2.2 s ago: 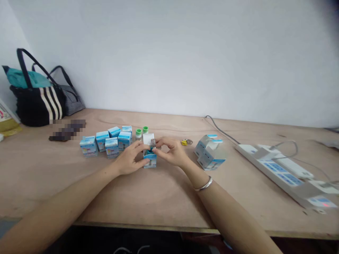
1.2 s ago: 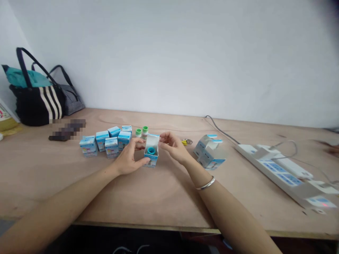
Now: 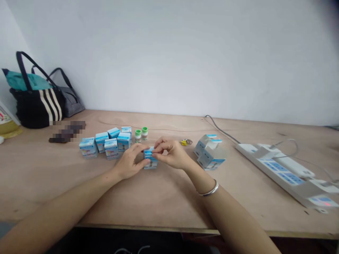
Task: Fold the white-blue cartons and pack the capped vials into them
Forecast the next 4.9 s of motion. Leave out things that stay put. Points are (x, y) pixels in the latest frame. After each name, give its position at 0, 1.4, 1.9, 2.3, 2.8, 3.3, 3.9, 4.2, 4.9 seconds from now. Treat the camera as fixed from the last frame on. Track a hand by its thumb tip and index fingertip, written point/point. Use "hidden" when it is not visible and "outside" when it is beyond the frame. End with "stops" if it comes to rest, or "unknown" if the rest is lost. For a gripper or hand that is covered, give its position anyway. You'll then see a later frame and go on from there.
white-blue carton: (150, 159) (126, 150) (125, 148) stops
white-blue carton: (213, 157) (217, 156) (187, 156) (148, 157) (149, 156) (152, 157) stops
green-capped vial: (145, 133) (145, 133) (145, 133) (145, 133) (145, 133) (145, 133) (170, 126) (158, 144) (154, 153)
left hand: (148, 159)/(150, 147) (126, 152)/(128, 143) (139, 157)/(142, 148) (158, 167)/(156, 145) (152, 163)/(145, 150) (149, 162)/(148, 151) (151, 161)/(151, 144) (151, 161)/(151, 141) (149, 162)/(156, 151)
right hand: (153, 154)/(153, 154) (188, 139)/(197, 135) (160, 140)/(164, 130) (147, 142)/(148, 135) (156, 145)/(159, 143) (159, 132)/(156, 130) (175, 124)/(178, 125) (161, 149)/(163, 147) (169, 138)/(167, 137)

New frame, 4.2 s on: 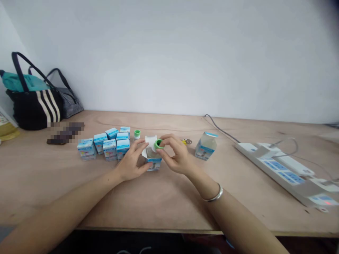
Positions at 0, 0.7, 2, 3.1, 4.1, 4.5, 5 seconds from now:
white-blue carton: (153, 160) (154, 160) (154, 160) (153, 160) (154, 159) (154, 157) (135, 148)
green-capped vial: (157, 145) (153, 154) (153, 153) (151, 154) hidden hidden hidden
left hand: (150, 162)/(150, 142) (148, 163)/(156, 151) (149, 163)/(155, 152) (149, 158)/(144, 147) (150, 159)/(149, 152) (148, 157)/(149, 152) (136, 150)/(135, 138)
right hand: (160, 150)/(162, 148) (169, 138)/(166, 137) (161, 143)/(163, 146) (157, 149)/(155, 139) (158, 155)/(157, 156) (156, 161)/(157, 151) (139, 156)/(142, 139)

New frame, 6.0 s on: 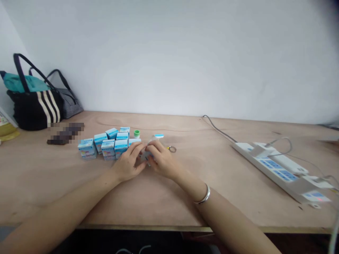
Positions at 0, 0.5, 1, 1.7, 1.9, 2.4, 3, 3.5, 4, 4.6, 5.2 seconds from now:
white-blue carton: (153, 150) (145, 153) (150, 156) (150, 157) (150, 158) (155, 159) stops
green-capped vial: (137, 134) (137, 134) (137, 134) (137, 134) (136, 134) (163, 131) (150, 153) (153, 154) (151, 153) (152, 153) hidden
metal clamp with yellow key: (171, 149) (171, 149) (171, 149) (171, 149) (171, 149) (171, 149) (169, 149) (169, 149) (155, 145) (157, 153) hidden
left hand: (144, 160)/(147, 144) (146, 160)/(147, 140) (147, 162)/(146, 151) (148, 163)/(146, 158) (146, 163)/(144, 158) (151, 163)/(148, 157) (148, 161)/(149, 151) (149, 161)/(151, 153) (149, 161)/(149, 155) (149, 161)/(144, 149) (149, 159)/(150, 155)
right hand: (151, 154)/(145, 152) (148, 156)/(141, 154) (158, 151)/(153, 142) (151, 136)/(144, 130) (143, 135)/(138, 132) (170, 131)/(172, 130) (157, 152)/(151, 149) (172, 153)/(175, 153) (158, 150)/(160, 152) (164, 139)/(164, 142) (156, 153)/(156, 148)

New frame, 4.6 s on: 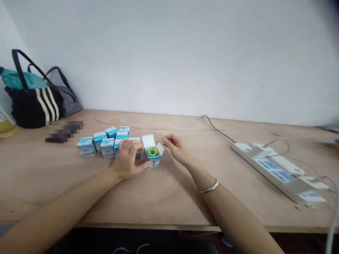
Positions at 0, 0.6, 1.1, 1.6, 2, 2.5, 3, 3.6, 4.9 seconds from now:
white-blue carton: (119, 145) (119, 145) (119, 145) (119, 145) (119, 145) (117, 146) (144, 139) (147, 131) (148, 129)
white-blue carton: (135, 141) (135, 141) (135, 141) (135, 141) (135, 141) (129, 146) (154, 140) (156, 131) (158, 128)
white-blue carton: (153, 157) (154, 158) (153, 158) (153, 157) (148, 137) hidden hidden hidden hidden
white-blue carton: (108, 147) (108, 147) (108, 147) (108, 147) (107, 147) (107, 147) (135, 138) (139, 132) (139, 131)
white-blue carton: (122, 135) (122, 135) (122, 135) (122, 135) (122, 135) (121, 135) (145, 130) (148, 123) (148, 123)
left hand: (149, 160)/(144, 148) (148, 158)/(149, 154) (147, 158)/(147, 154) (145, 157)/(146, 146) (125, 154)/(122, 131) unknown
right hand: (163, 138)/(164, 142) (156, 152)/(156, 147) (156, 153)/(157, 153) (152, 165)/(154, 149) (148, 138)/(148, 131) (124, 157)/(122, 128) (147, 147)/(146, 125) (149, 134)/(152, 118) (146, 160)/(142, 149)

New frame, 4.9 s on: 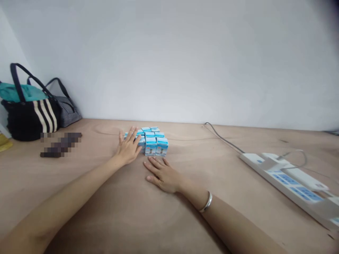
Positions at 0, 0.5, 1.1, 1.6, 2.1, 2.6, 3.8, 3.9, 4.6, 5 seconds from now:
white-blue carton: (140, 144) (143, 162) (145, 170) (146, 169) (146, 169) (139, 165) (139, 169) (139, 169) (135, 171) (144, 172)
pink-capped vial: hidden hidden hidden (146, 164) (146, 164) hidden (173, 162) (171, 158) (157, 156) (157, 156)
metal clamp with yellow key: hidden hidden hidden hidden hidden hidden hidden (171, 166) (174, 160) (176, 160)
left hand: (141, 146)/(143, 136) (141, 168)/(142, 155) (143, 172)/(145, 153) (143, 175)/(142, 154) (143, 177)/(144, 154) (140, 170)/(141, 152) (135, 174)/(143, 158) (136, 175)/(141, 157) (130, 175)/(136, 163) (141, 186)/(145, 169)
right hand: (148, 177)/(144, 163) (146, 174)/(148, 150) (144, 164)/(145, 158) (151, 147)/(152, 142) (150, 163)/(151, 162) (149, 166)/(149, 168) (178, 156)/(180, 159) (176, 153)/(177, 156) (174, 160)/(178, 161) (154, 173)/(153, 166)

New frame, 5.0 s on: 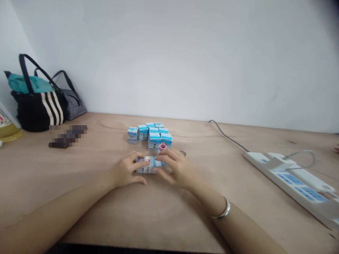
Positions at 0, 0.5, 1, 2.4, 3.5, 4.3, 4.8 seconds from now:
white-blue carton: (155, 141) (155, 141) (155, 141) (155, 141) (155, 141) (150, 158) (149, 159)
white-blue carton: (148, 165) (145, 167) (142, 174) (111, 156) (111, 153) stops
pink-capped vial: (163, 149) (163, 149) (163, 149) (162, 151) (182, 147) (178, 146) (178, 146)
left hand: (145, 178)/(149, 163) (138, 160)/(144, 156) (143, 184)/(150, 164) (107, 150)/(105, 146) (145, 153)/(150, 140) (146, 157)/(149, 148) (144, 161)/(144, 145)
right hand: (158, 166)/(157, 159) (151, 174)/(145, 164) (151, 184)/(144, 177) (160, 154)/(168, 148) (177, 150)/(183, 149) (150, 159)/(149, 144) (153, 140)/(155, 138)

